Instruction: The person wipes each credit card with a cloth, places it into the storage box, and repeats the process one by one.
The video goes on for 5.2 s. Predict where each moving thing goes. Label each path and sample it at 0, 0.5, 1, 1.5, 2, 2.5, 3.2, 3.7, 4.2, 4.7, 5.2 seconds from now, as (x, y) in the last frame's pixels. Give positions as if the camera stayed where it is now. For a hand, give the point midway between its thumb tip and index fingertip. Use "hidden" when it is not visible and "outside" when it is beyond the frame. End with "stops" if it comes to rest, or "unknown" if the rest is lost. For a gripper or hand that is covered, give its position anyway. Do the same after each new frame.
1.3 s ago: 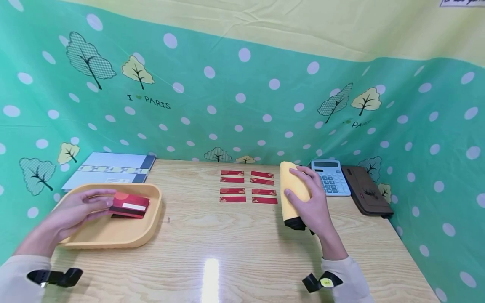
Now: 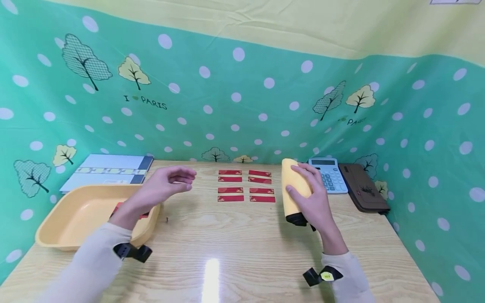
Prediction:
yellow cloth with black edge: (295, 190) (296, 190) (296, 190) (295, 191) (294, 191) (294, 190) (294, 191) (295, 192) (290, 193) (276, 196) (265, 197)
red credit card: (230, 194) (230, 194) (230, 194) (231, 195) (230, 194) (229, 194) (227, 192) (225, 193) (225, 185) (226, 180) (231, 183)
left hand: (189, 182) (212, 188) (219, 191) (219, 194) (219, 195) (218, 195) (218, 192) (214, 190) (212, 184) (213, 178) (217, 180)
right hand: (287, 177) (290, 177) (290, 177) (289, 177) (288, 177) (288, 177) (288, 177) (288, 177) (282, 180) (267, 184) (256, 187)

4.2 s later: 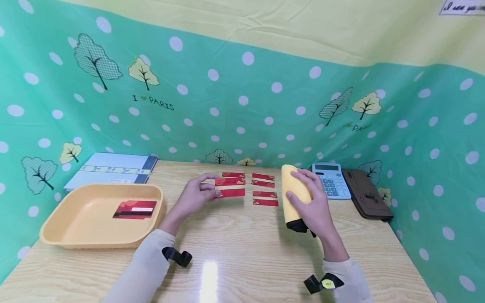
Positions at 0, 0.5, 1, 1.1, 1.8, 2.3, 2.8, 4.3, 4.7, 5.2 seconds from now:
yellow cloth with black edge: (295, 197) (281, 199) (271, 200) (269, 202) (269, 203) (265, 206) (257, 211) (278, 200) stops
red credit card: (230, 187) (233, 182) (238, 185) (239, 186) (241, 186) (243, 190) (240, 193) (243, 186) stops
left hand: (217, 186) (218, 179) (223, 182) (224, 182) (229, 184) (234, 188) (239, 190) (226, 183) (228, 186) (229, 187)
right hand: (287, 183) (273, 187) (262, 190) (261, 191) (260, 192) (254, 196) (246, 202) (269, 188) stops

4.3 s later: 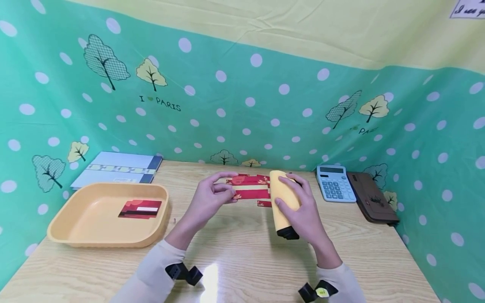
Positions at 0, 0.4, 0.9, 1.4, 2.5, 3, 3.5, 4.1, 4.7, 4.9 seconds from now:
right hand: (275, 190) (278, 189) (279, 189) (278, 189) (279, 189) (279, 189) (277, 190) (270, 194) (268, 195) (266, 196)

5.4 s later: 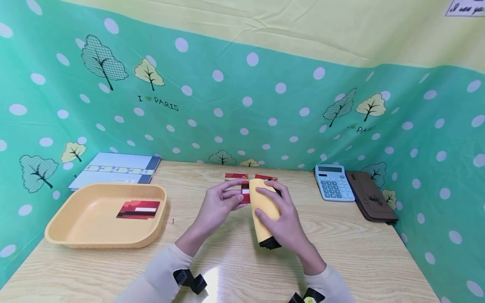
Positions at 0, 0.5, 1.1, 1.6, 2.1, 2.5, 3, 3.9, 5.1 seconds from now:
yellow cloth with black edge: (264, 212) (260, 214) (274, 205) (283, 201) (284, 200) (285, 200) (284, 200) (286, 201) (290, 200)
red credit card: (246, 193) (248, 191) (251, 189) (245, 183) (215, 180) (189, 177) (158, 181) (136, 201) (143, 211)
left hand: (241, 190) (242, 190) (239, 187) (225, 180) (194, 175) (165, 172) (135, 176) (114, 198) (122, 202)
right hand: (253, 202) (249, 205) (265, 193) (274, 189) (276, 188) (276, 188) (276, 188) (277, 188) (282, 187)

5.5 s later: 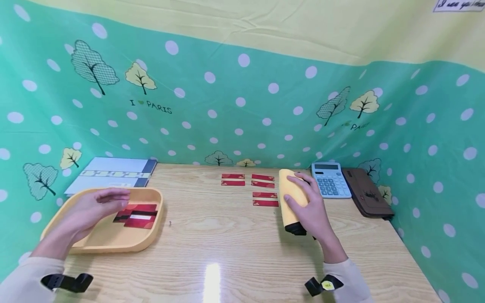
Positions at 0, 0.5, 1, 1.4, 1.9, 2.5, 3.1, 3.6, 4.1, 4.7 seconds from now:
yellow cloth with black edge: (293, 200) (301, 199) (306, 198) stops
left hand: (124, 199) (182, 193) (221, 195) (239, 197) (249, 199) (253, 199) (254, 200) (254, 200) (254, 200) (246, 192)
right hand: (285, 188) (294, 185) (300, 184) stops

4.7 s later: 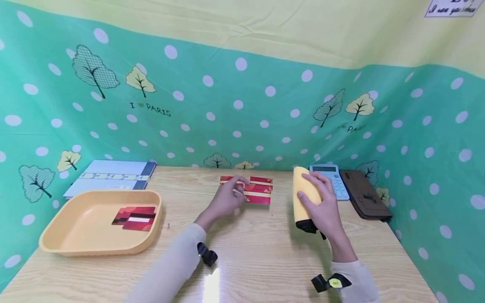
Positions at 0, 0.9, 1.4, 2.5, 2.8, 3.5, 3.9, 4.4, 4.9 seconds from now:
yellow cloth with black edge: (305, 199) (287, 197) (275, 196) (267, 202) (262, 205) (257, 208) (254, 211) (257, 209) (267, 202)
red credit card: (258, 194) (237, 184) (236, 182) (239, 186) (239, 187) (237, 190) (235, 192) (237, 191) (239, 188)
left hand: (244, 193) (221, 183) (219, 183) (227, 186) (229, 188) (233, 190) (234, 191) (232, 191) (224, 188)
right hand: (299, 184) (280, 184) (266, 184) (256, 192) (252, 195) (246, 198) (242, 201) (246, 198) (257, 191)

